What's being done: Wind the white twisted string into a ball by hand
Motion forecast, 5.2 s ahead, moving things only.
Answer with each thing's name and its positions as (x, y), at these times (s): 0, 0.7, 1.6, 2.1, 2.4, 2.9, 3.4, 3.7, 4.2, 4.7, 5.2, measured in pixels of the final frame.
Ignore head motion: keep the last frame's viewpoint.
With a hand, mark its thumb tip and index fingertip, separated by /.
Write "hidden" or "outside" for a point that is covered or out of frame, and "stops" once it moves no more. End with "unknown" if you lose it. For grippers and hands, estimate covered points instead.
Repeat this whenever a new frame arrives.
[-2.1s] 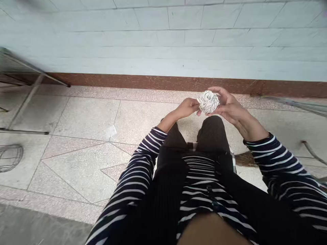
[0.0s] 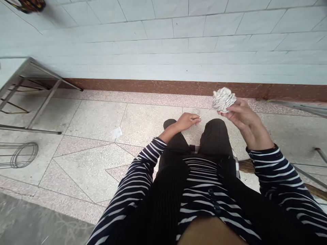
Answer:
ball of white twisted string: (224, 100) (224, 93) (213, 92) (204, 125) (209, 105) (202, 122) (194, 129) (200, 127) (208, 111) (199, 134) (212, 119)
left hand: (201, 120)/(197, 127) (207, 110)/(204, 117) (205, 112)/(201, 119) (198, 119)/(197, 123) (199, 124)/(198, 129) (194, 120)/(195, 124) (194, 122)/(195, 125) (195, 119)/(197, 121) (194, 128)/(195, 130) (196, 118)/(198, 120) (194, 114)/(196, 117)
right hand: (220, 108)/(222, 101) (220, 103)/(225, 93) (211, 99)/(214, 94) (208, 129)/(205, 122) (206, 112)/(212, 106) (204, 123)/(200, 118) (199, 129)/(197, 125) (204, 129)/(203, 125) (208, 120)/(207, 109) (205, 137)/(199, 130) (213, 126)/(208, 107)

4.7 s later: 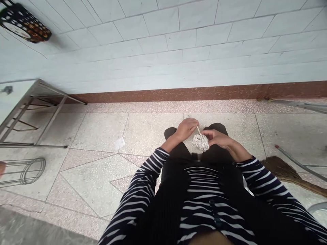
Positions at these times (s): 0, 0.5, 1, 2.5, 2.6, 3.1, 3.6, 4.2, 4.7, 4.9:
ball of white twisted string: (200, 142) (212, 126) (214, 111) (214, 115) (213, 115) (202, 136) (207, 136) (219, 116) (199, 135) (202, 131)
left hand: (197, 125)/(199, 127) (195, 121)/(197, 124) (200, 134)/(201, 136) (198, 134)/(199, 135) (200, 134)/(201, 135) (198, 125)/(200, 127) (202, 134)/(207, 130) (191, 130)/(194, 132) (198, 128)/(199, 130) (197, 126)/(201, 124)
right hand: (206, 145)/(200, 137) (213, 135)/(207, 115) (210, 119)/(215, 109) (212, 120)/(217, 114) (210, 120)/(217, 114) (204, 144)/(199, 126) (207, 144)/(203, 129) (216, 122)/(218, 109) (201, 140)/(199, 129) (204, 137)/(203, 127)

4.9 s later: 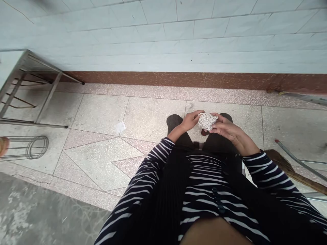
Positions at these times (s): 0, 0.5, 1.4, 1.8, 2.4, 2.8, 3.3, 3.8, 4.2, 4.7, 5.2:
ball of white twisted string: (207, 121) (209, 127) (224, 117) (224, 118) (249, 105) (230, 106) (244, 80) (216, 106) (249, 86) (288, 54) (249, 76)
left hand: (202, 115)/(205, 114) (198, 110)/(202, 107) (200, 106)/(202, 108) (216, 110)/(222, 106) (201, 118)/(201, 123) (219, 102)/(223, 105) (204, 118)/(201, 125) (202, 110)/(198, 118) (208, 98)/(205, 105) (201, 112)/(196, 116) (202, 98)/(202, 88)
right hand: (209, 127)/(208, 117) (212, 132)/(207, 119) (227, 125)/(219, 109) (226, 123)/(216, 111) (250, 110)/(247, 99) (230, 111)/(226, 102) (240, 84)/(250, 73) (211, 119)/(212, 108) (245, 97)/(249, 74) (279, 68)/(300, 42) (242, 84)/(250, 66)

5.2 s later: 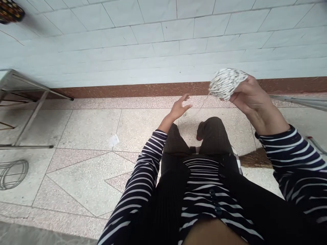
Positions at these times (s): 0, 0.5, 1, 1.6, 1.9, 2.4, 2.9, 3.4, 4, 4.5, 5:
ball of white twisted string: (227, 83) (244, 72) (212, 87) (208, 120) (226, 86) (223, 87) (225, 94) (219, 101) (232, 98) (290, 54) (217, 85)
left hand: (192, 105)/(192, 96) (190, 115)/(188, 122) (207, 102)/(206, 109) (201, 104)/(196, 111) (205, 111)/(201, 118) (203, 119)/(196, 127) (205, 117)/(201, 123) (202, 119)/(198, 126) (195, 116)/(192, 123) (183, 116)/(185, 118) (195, 107)/(196, 102)
right hand: (222, 90)/(226, 76) (243, 79)/(246, 71) (209, 96)/(215, 80) (209, 126)/(205, 112) (221, 89)/(232, 85) (218, 95)/(228, 83) (222, 96)/(225, 92) (216, 110)/(217, 99) (230, 106)/(225, 89) unknown

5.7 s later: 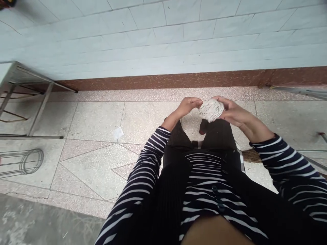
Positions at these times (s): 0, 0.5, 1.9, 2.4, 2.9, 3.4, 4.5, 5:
ball of white twisted string: (211, 110) (270, 51) (234, 77) (318, 21) (278, 34) (223, 73) (206, 119) (219, 112)
left hand: (205, 100)/(200, 110) (193, 112)/(191, 119) (194, 118)/(191, 124) (177, 106)/(172, 113) (173, 81)/(174, 77) (210, 115)/(204, 122) (202, 112)/(205, 113) (198, 110)/(199, 114)

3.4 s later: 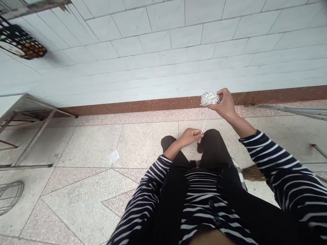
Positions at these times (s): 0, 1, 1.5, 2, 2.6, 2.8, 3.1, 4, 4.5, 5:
ball of white twisted string: (210, 99) (201, 138) (212, 131) (198, 143) (218, 111) (203, 139) (216, 144) (217, 105) (203, 133) (216, 139)
left hand: (205, 134)/(200, 141) (198, 131)/(200, 132) (194, 130)/(195, 133) (195, 133)/(198, 134) (200, 140)/(202, 142) (195, 134)/(198, 136) (187, 131)/(190, 132) (197, 131)/(195, 136) (197, 126)/(198, 128) (184, 119)/(188, 120)
right hand: (207, 106)/(216, 96) (205, 143)/(202, 137) (217, 135)/(212, 126) unknown

